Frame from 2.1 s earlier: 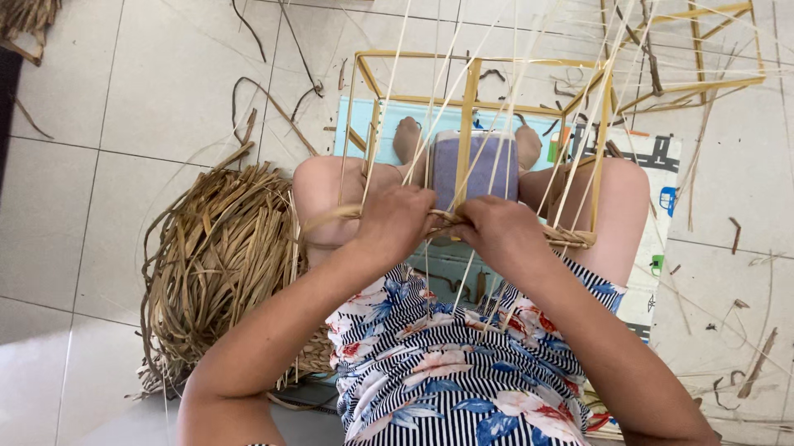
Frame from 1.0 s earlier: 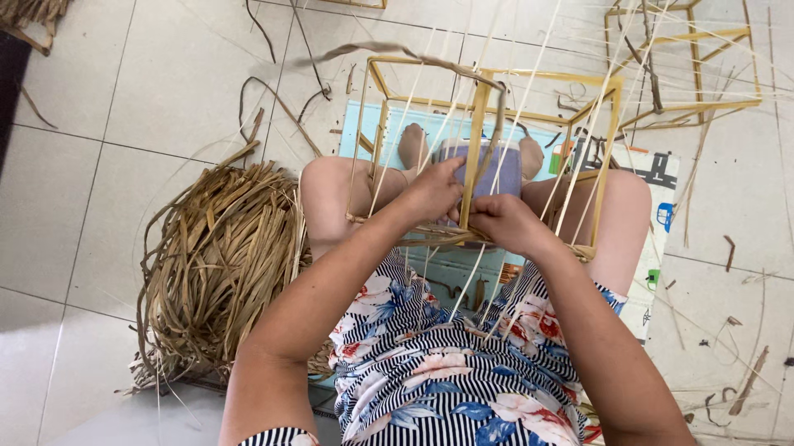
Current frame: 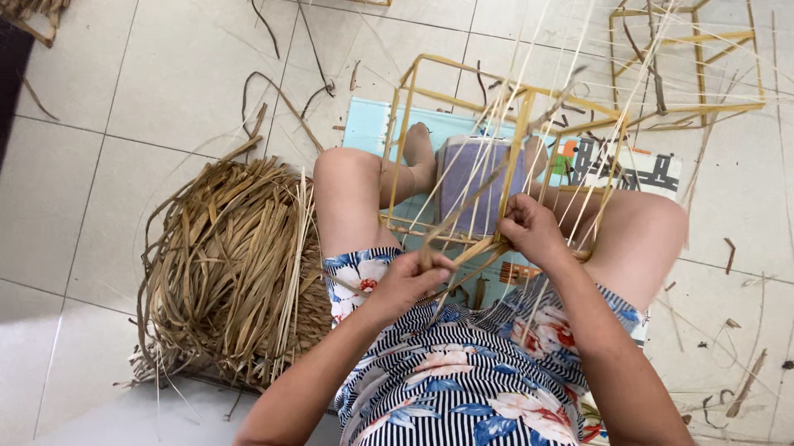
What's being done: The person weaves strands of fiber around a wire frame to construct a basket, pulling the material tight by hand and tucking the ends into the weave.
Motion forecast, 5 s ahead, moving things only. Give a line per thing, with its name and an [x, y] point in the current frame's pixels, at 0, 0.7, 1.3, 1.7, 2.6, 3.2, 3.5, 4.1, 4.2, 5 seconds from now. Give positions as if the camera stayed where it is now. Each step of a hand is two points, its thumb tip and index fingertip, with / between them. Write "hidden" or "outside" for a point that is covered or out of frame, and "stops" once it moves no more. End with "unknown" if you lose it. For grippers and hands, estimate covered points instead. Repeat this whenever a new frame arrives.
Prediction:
yellow wire basket frame with white ribs: [506, 164] [492, 155] [487, 155] [499, 152] [491, 153] [492, 153] [500, 153] stops
long tan fiber strand: [453, 217] [324, 227] [299, 244] [340, 255] [342, 255] [418, 356] [450, 241] [406, 272] [406, 273] [299, 254]
long gray-brown fiber strand: [465, 278] [403, 282] [428, 263] [436, 229] [452, 162] [347, 238] [340, 250] [367, 236] [367, 236] [415, 265]
left hand: [447, 275]/[453, 270] [288, 252]/[278, 229] [408, 284]/[402, 276] [460, 228]/[466, 218] [465, 224]/[470, 210] [435, 232]/[436, 219] [424, 238]/[425, 235] [250, 258]/[249, 254] [250, 245]/[250, 244] [419, 217]/[421, 209]
right hand: [499, 223]/[502, 219] [476, 218]/[482, 212] [471, 221]/[477, 210] [482, 219]/[480, 206] [477, 239]/[481, 236] [470, 240]/[459, 229] [476, 219]/[469, 212] [526, 211]/[526, 204] [526, 210]/[526, 203] [508, 221]/[502, 212]

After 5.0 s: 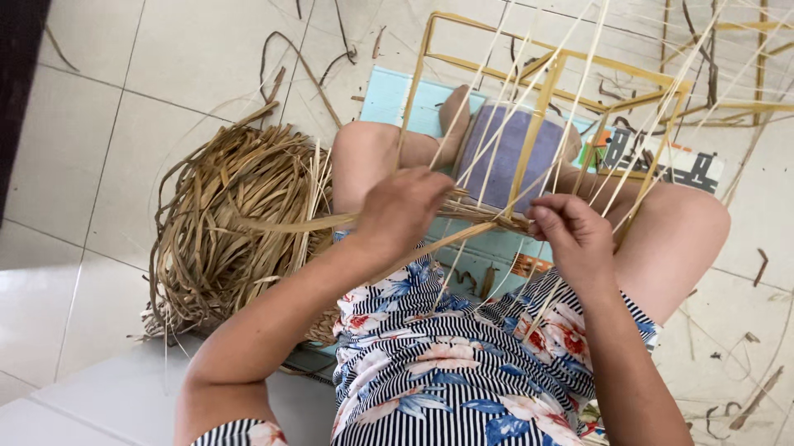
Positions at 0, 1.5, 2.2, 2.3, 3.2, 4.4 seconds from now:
long tan fiber strand: [316, 224] [402, 186] [385, 232] [374, 188] [356, 206] [368, 217]
long gray-brown fiber strand: [428, 248] [357, 220] [358, 243] [358, 246] hidden [414, 115]
left hand: [446, 196]/[448, 189] [466, 231]/[469, 222] [436, 173]/[450, 215] [442, 214]/[468, 258] [434, 224]/[435, 213] [454, 237]/[466, 220]
right hand: [538, 210]/[532, 199] [482, 212]/[487, 207] [489, 216]/[489, 206] [481, 208]/[483, 198] [482, 206]/[476, 199] [469, 210]/[475, 207]

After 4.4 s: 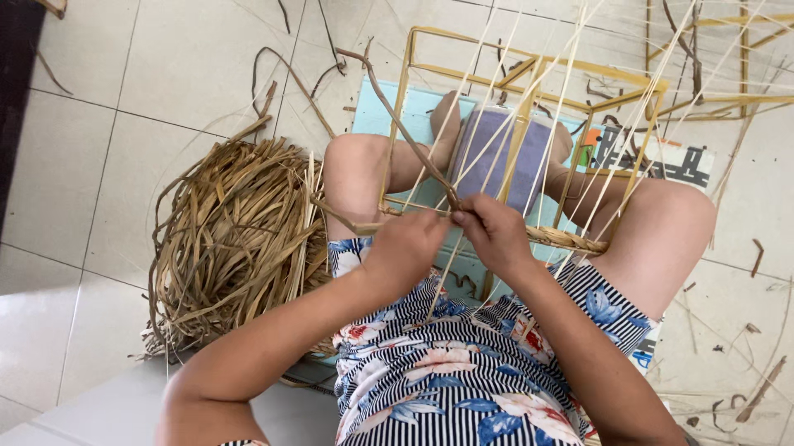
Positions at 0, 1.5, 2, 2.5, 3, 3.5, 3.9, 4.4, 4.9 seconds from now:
long tan fiber strand: [360, 228] [393, 241] [400, 243] [400, 243] [338, 240] [341, 233] [340, 239] [343, 234] [323, 235]
long gray-brown fiber strand: [399, 124] [370, 214] [373, 217] [373, 217] [332, 220] [328, 227] [327, 226] [319, 225] [352, 211]
short brown fiber strip: hidden hidden hidden [271, 185] [431, 205] [453, 221] hidden hidden hidden
left hand: [442, 243]/[453, 225] [235, 229]/[235, 226] [289, 260]/[282, 257] [260, 213]/[259, 207] [425, 233]/[424, 221] [439, 222]/[441, 214] [446, 222]/[443, 219] [433, 225]/[433, 219] [412, 218]/[411, 213]
right hand: [457, 215]/[462, 211] [458, 207]/[455, 203] [639, 141]/[647, 124] [541, 180]/[543, 181] [454, 228]/[453, 220] [454, 243]/[452, 234] [464, 214]/[461, 208] [461, 204]/[458, 205] [437, 223]/[439, 211]

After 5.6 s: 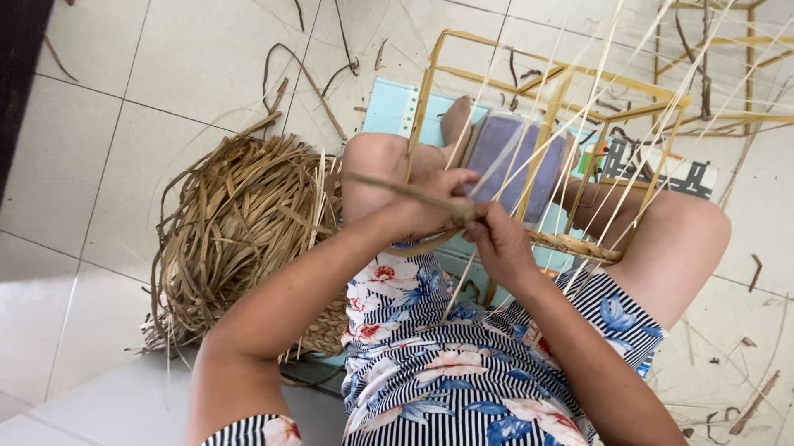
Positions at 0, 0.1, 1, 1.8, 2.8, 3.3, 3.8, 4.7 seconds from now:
long tan fiber strand: [416, 248] [410, 242] [424, 231] [412, 213] [414, 220] [408, 219] [316, 196] [343, 213]
long gray-brown fiber strand: [409, 192] [354, 237] [307, 243] [313, 185] hidden hidden hidden [468, 85]
left hand: [465, 200]/[476, 188] [463, 192]/[462, 183] [409, 219]/[410, 212] [399, 205]/[398, 195] [401, 187]/[423, 190] [390, 202]/[389, 198] [397, 199]/[392, 195] [417, 177]/[416, 166]
right hand: [469, 223]/[472, 220] [466, 227]/[467, 220] [454, 205]/[450, 202] [430, 215]/[434, 206] [430, 203]/[430, 194] [436, 197]/[430, 193] [434, 196]/[428, 194] [418, 198]/[425, 191]

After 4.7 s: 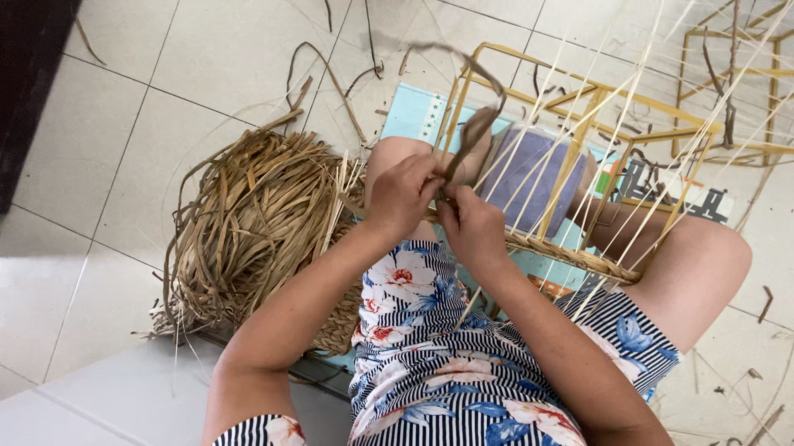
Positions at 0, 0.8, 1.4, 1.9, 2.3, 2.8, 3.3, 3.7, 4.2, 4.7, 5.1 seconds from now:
long tan fiber strand: [357, 211] [395, 215] [396, 214] [487, 215] [478, 310] [489, 310] [482, 319] [538, 201] [565, 196] [604, 245] [596, 224]
long gray-brown fiber strand: [494, 93] [466, 121] [380, 180] [401, 168] [419, 158] [445, 144] [467, 175] [460, 305] [519, 339] [519, 347] [518, 339]
left hand: [438, 181]/[438, 170] [406, 172]/[400, 167] [370, 180]/[381, 180] [426, 205]/[421, 192] [417, 184]/[424, 165] [425, 200]/[427, 185] [426, 220]/[436, 207] [450, 209]/[449, 206] [452, 212]/[451, 204] [454, 208]/[456, 202] [457, 212]/[453, 210]
right hand: [438, 203]/[445, 195] [434, 206]/[435, 201] [436, 202]/[441, 187] [442, 213]/[441, 206] [438, 237]/[438, 227] [462, 191]/[455, 177] [520, 281]/[495, 244] [484, 276]/[474, 261] [525, 251]/[525, 234] [503, 223]/[491, 206] [483, 227]/[492, 192]

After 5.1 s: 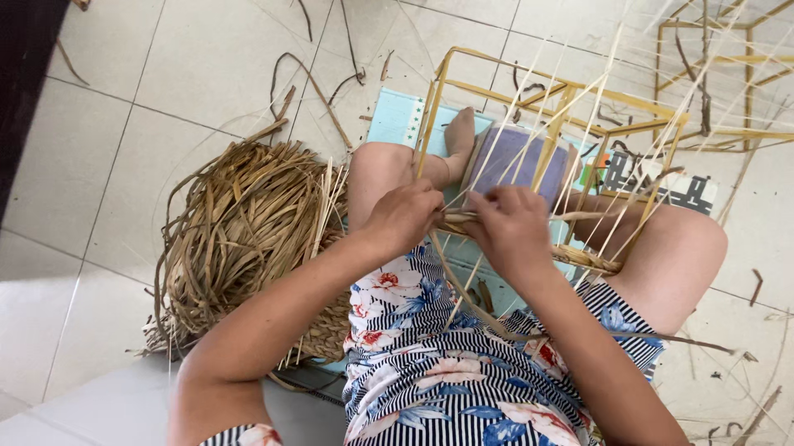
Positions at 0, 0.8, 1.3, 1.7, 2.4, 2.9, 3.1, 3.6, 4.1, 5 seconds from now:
long tan fiber strand: [577, 216] [497, 202] [603, 235] [578, 225] [609, 236] [649, 223] [649, 223] [608, 235] [619, 245] [619, 246]
long gray-brown fiber strand: [509, 334] [491, 268] [485, 272] [498, 265] [472, 252] [519, 228] [532, 210] [587, 174] [580, 169] [483, 244]
left hand: [442, 212]/[438, 211] [452, 219]/[455, 215] [450, 212]/[449, 203] [449, 215]/[454, 214] [470, 213]/[472, 209] [466, 217]/[470, 215] [470, 215]/[468, 212] [466, 217]/[466, 216] [473, 224]/[467, 215] [475, 219]/[468, 219]
right hand: [467, 226]/[472, 190] [511, 214]/[514, 203] [486, 199]/[481, 211] [644, 213]/[669, 162] [483, 267]/[502, 242] [543, 240]/[551, 240] [527, 239]/[541, 227] [480, 251]/[492, 238] [500, 226]/[495, 208] [496, 244]/[506, 234]

